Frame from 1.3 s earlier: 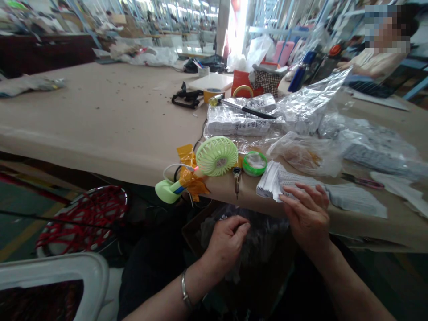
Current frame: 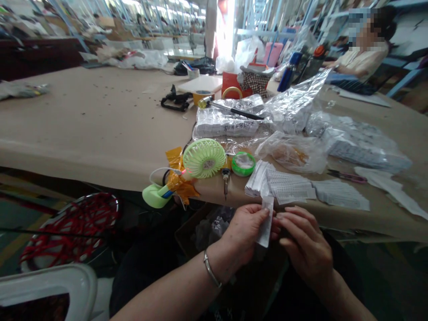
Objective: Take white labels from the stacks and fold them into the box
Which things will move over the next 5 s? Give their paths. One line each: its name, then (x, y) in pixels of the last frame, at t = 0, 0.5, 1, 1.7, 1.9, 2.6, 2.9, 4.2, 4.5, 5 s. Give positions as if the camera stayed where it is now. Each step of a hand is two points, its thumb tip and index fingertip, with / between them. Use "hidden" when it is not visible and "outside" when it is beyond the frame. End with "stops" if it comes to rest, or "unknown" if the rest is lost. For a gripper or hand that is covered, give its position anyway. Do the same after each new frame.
white label bunch: (265, 222) (266, 232) (272, 238) (272, 242) (268, 243) (265, 247) (265, 247) (263, 256) (255, 268) (249, 285)
left hand: (277, 209)/(276, 216) (274, 219)/(276, 225) (278, 225)/(280, 228) (280, 227)/(278, 231) (274, 224)/(278, 229) (270, 228)/(275, 234) (279, 229)/(277, 235) (272, 234)/(275, 248) (267, 263)/(276, 268) (262, 278)/(269, 289)
right hand: (283, 234)/(277, 219) (297, 207)/(291, 201) (281, 236)/(273, 239) (275, 248)/(268, 244) (300, 235)/(301, 219) (349, 219)/(348, 212) (273, 249)/(264, 251) (269, 233)/(269, 234) (260, 241)/(262, 242) (261, 284)/(240, 257)

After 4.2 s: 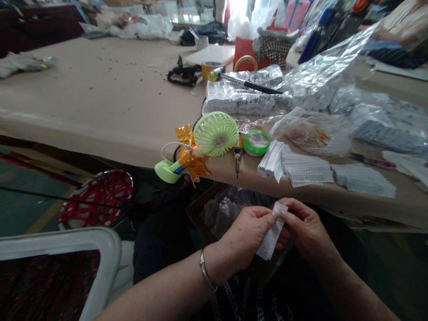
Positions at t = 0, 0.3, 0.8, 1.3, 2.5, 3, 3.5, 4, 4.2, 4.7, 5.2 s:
white label bunch: (272, 232) (264, 241) (258, 255) (257, 258) (245, 273) (236, 244) (234, 196) (236, 189) (236, 187) (236, 185) hidden
left hand: (284, 212)/(286, 225) (278, 237)/(285, 243) (273, 250)/(278, 260) (271, 247)/(275, 261) (254, 256)/(261, 272) (245, 238)/(250, 254) (233, 197)/(238, 198) (234, 184)/(239, 191) (234, 182)/(238, 188) (233, 179)/(238, 185) (223, 193)/(228, 186)
right hand: (279, 212)/(279, 213) (270, 218)/(271, 220) (270, 255)/(249, 231) (263, 244)/(251, 225) (259, 255)/(253, 233) (239, 229)/(244, 235) (237, 193)/(240, 198) (239, 184)/(240, 188) (239, 182)/(240, 187) (239, 179)/(239, 183) (264, 171)/(256, 164)

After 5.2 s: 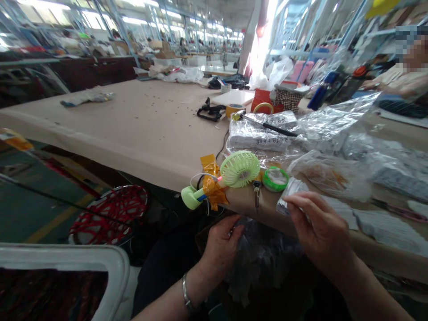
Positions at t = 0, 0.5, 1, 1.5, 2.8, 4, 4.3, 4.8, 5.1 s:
white label bunch: hidden hidden hidden (292, 253) (295, 270) (290, 274) (297, 276) (288, 273) (287, 276)
left hand: (243, 226)/(247, 219) (246, 239)/(250, 241) (273, 250)/(277, 258) (295, 233)/(301, 238) (306, 253)/(307, 255) (296, 254)/(294, 255) (303, 257)/(306, 263) (300, 254)/(295, 259) (296, 253)/(294, 259)
right hand: (289, 211)/(281, 203) (310, 211)/(315, 213) (308, 223)/(302, 220) (323, 250)/(323, 233) (307, 273)/(297, 276) (400, 257)/(394, 249) (352, 280)/(350, 277) (296, 285)/(288, 285) (297, 299)/(293, 280)

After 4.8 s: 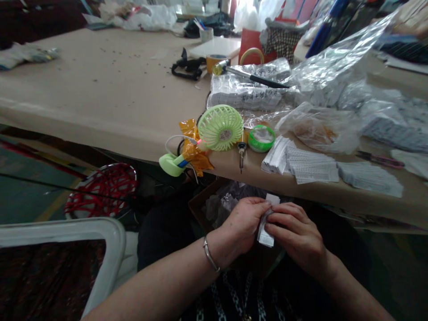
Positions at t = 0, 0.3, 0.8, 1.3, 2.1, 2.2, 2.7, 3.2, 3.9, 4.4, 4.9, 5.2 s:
white label bunch: (267, 221) (266, 224) (268, 233) (262, 238) (256, 242) (255, 242) (251, 239) (242, 216) (240, 182) (240, 180) (240, 181) hidden
left hand: (279, 205)/(275, 209) (276, 205)/(274, 210) (281, 223)/(283, 224) (278, 233)/(278, 241) (274, 231)/(273, 245) (273, 230)/(274, 244) (268, 225)/(267, 238) (252, 208)/(252, 224) (237, 180)/(242, 186) (236, 178)/(241, 184) (237, 177)/(242, 186) (231, 187)/(236, 182)
right hand: (274, 229)/(266, 230) (274, 240)/(270, 226) (272, 208)/(275, 212) (268, 230)/(257, 210) (266, 230)/(259, 210) (264, 230)/(256, 213) (261, 225)/(255, 205) (246, 202)/(247, 206) (241, 180)/(242, 185) (243, 177)/(243, 181) (242, 180)/(241, 181) (277, 186)/(277, 178)

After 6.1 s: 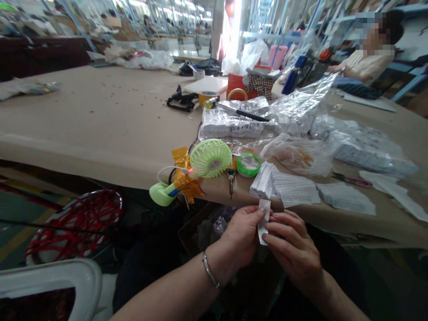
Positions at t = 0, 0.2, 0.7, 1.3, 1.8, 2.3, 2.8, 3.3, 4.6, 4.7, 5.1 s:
white label bunch: (263, 222) (262, 227) (262, 233) (273, 238) (275, 245) (280, 246) (273, 244) (272, 250) (265, 246) (266, 250) (257, 267)
left hand: (271, 206)/(272, 213) (268, 210)/(273, 215) (268, 216)/(272, 222) (279, 221)/(288, 228) (288, 231)/(288, 235) (289, 229)/(296, 235) (279, 228)/(282, 234) (278, 232)/(283, 238) (275, 227)/(277, 234) (275, 231)/(280, 240) (269, 249)/(273, 261)
right hand: (273, 238)/(263, 239) (295, 215)/(293, 199) (305, 209)/(300, 204) (306, 221)/(301, 218) (283, 246)/(275, 249) (289, 244)/(279, 248) (329, 221)/(345, 201) (357, 219)/(352, 213) (284, 245)/(283, 237) (280, 234)/(279, 228) (260, 241)/(262, 243)

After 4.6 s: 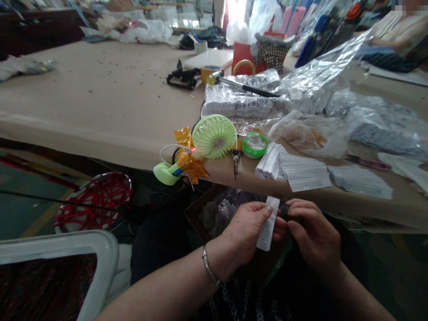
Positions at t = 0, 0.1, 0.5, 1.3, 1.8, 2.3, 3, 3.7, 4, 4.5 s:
white label bunch: (267, 224) (269, 227) (259, 242) (246, 248) (243, 243) (240, 234) (234, 194) (234, 188) (234, 186) hidden
left hand: (279, 206)/(280, 213) (279, 210)/(284, 218) (272, 226)/(275, 237) (258, 232)/(260, 249) (257, 230)/(258, 241) (245, 219)/(252, 228) (233, 195)/(238, 198) (231, 183)/(236, 190) (231, 180)/(236, 187) (222, 191)/(226, 185)
right hand: (287, 223)/(287, 215) (284, 213)/(283, 207) (262, 219)/(264, 222) (250, 236)/(240, 217) (250, 229)/(244, 214) (248, 214)/(249, 215) (237, 193)/(239, 197) (238, 183)/(239, 187) (238, 181)/(238, 185) (259, 168)/(252, 161)

